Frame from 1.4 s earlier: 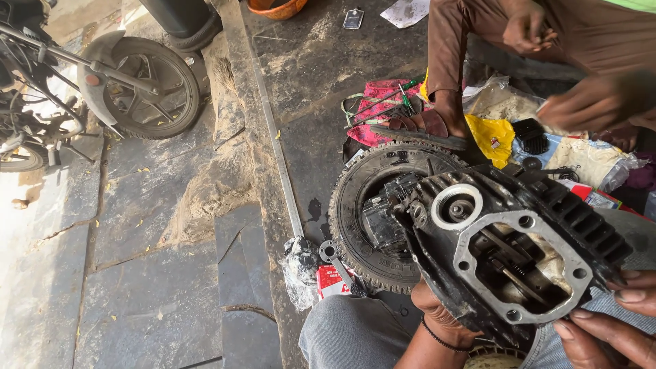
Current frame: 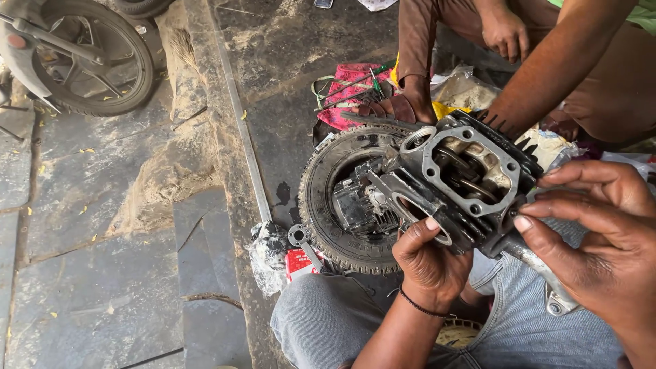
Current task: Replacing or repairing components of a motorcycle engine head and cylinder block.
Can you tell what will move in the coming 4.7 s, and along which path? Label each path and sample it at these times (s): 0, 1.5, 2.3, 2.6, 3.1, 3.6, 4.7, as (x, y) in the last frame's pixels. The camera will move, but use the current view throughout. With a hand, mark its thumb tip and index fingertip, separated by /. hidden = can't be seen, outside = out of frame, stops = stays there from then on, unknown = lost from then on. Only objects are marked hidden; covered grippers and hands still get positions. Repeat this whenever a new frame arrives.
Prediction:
black cylinder head with intake pipe: (469, 179) (302, 172) (172, 255) (180, 256) (169, 240) (116, 289) (509, 220)
left hand: (435, 223)/(441, 188) (292, 240)/(297, 186) (178, 319)/(185, 255) (202, 306)/(212, 257) (128, 245)/(165, 204) (231, 293)/(248, 257) (509, 270)/(502, 220)

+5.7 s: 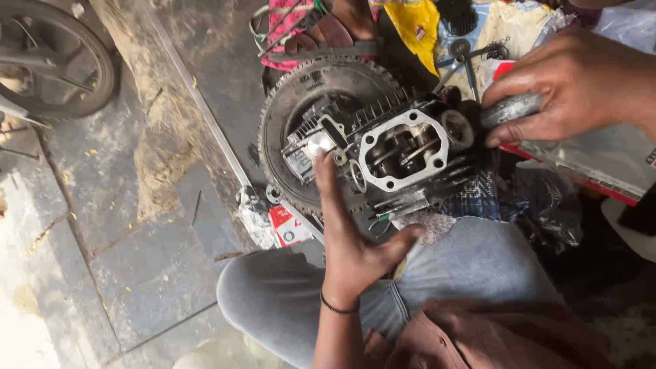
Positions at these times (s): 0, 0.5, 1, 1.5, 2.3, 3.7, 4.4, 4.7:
black cylinder head with intake pipe: (408, 156) (416, 153) (418, 157) (403, 150) (427, 150) (424, 131) (430, 138) (429, 138)
left hand: (413, 223)/(325, 161) (432, 203)/(370, 123) (425, 206)/(375, 123) (431, 191)/(358, 123) (431, 196)/(375, 123) (417, 194)/(352, 127) (422, 193)/(354, 127) (401, 209)/(353, 152)
right hand: (506, 146)/(491, 107) (475, 141)/(470, 125) (473, 140)/(467, 124) (572, 117)/(577, 95) (488, 209)/(492, 198) (442, 178)/(460, 170) (453, 182)/(472, 172) (460, 189)/(473, 182)

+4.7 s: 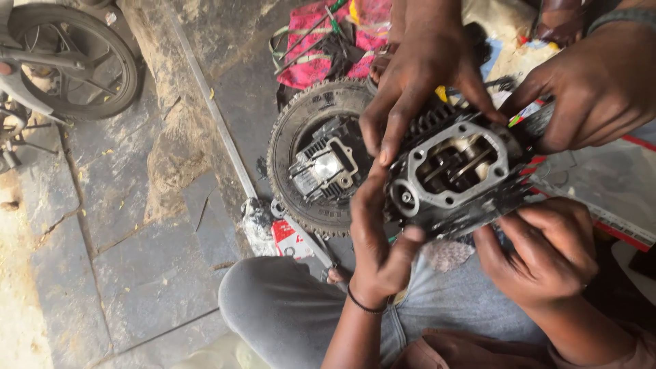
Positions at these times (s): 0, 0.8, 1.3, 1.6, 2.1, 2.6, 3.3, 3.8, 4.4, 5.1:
black cylinder head with intake pipe: (459, 169) (463, 177) (469, 175) (461, 177) (469, 173) (469, 174) (469, 178) stops
left hand: (426, 240)/(380, 177) (406, 210)/(400, 203) (410, 208)/(407, 205) (409, 206)/(408, 210) (409, 203)/(408, 207) (412, 206)/(409, 210) (411, 207)/(410, 207) (412, 208)/(411, 210) stops
right hand: (488, 223)/(503, 218) (511, 146)/(517, 138) (522, 142)/(525, 136) (536, 161)/(547, 147) (489, 224)/(516, 213) (494, 220)/(511, 214) (501, 222)/(513, 219) (503, 223)/(513, 222) (536, 218)/(548, 216) (515, 146)/(521, 137)

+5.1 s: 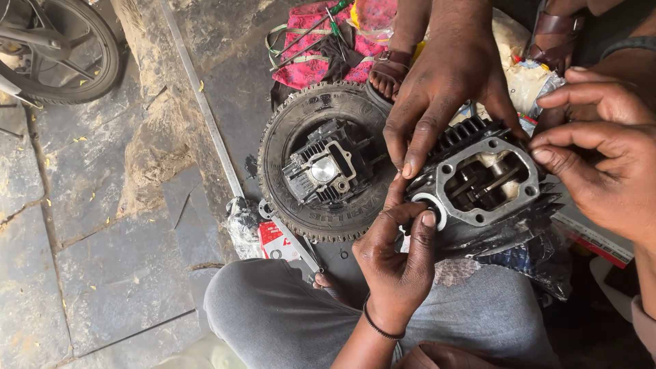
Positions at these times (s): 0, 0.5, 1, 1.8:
black cylinder head with intake pipe: (484, 187) (486, 187) (484, 185) (510, 224)
left hand: (426, 212)/(423, 213) (429, 213)/(427, 217) (469, 244)/(415, 200) (421, 209)/(418, 217)
right hand: (528, 153)/(535, 145) (532, 149)/(535, 144) (534, 153)/(537, 143) (585, 212)/(571, 210)

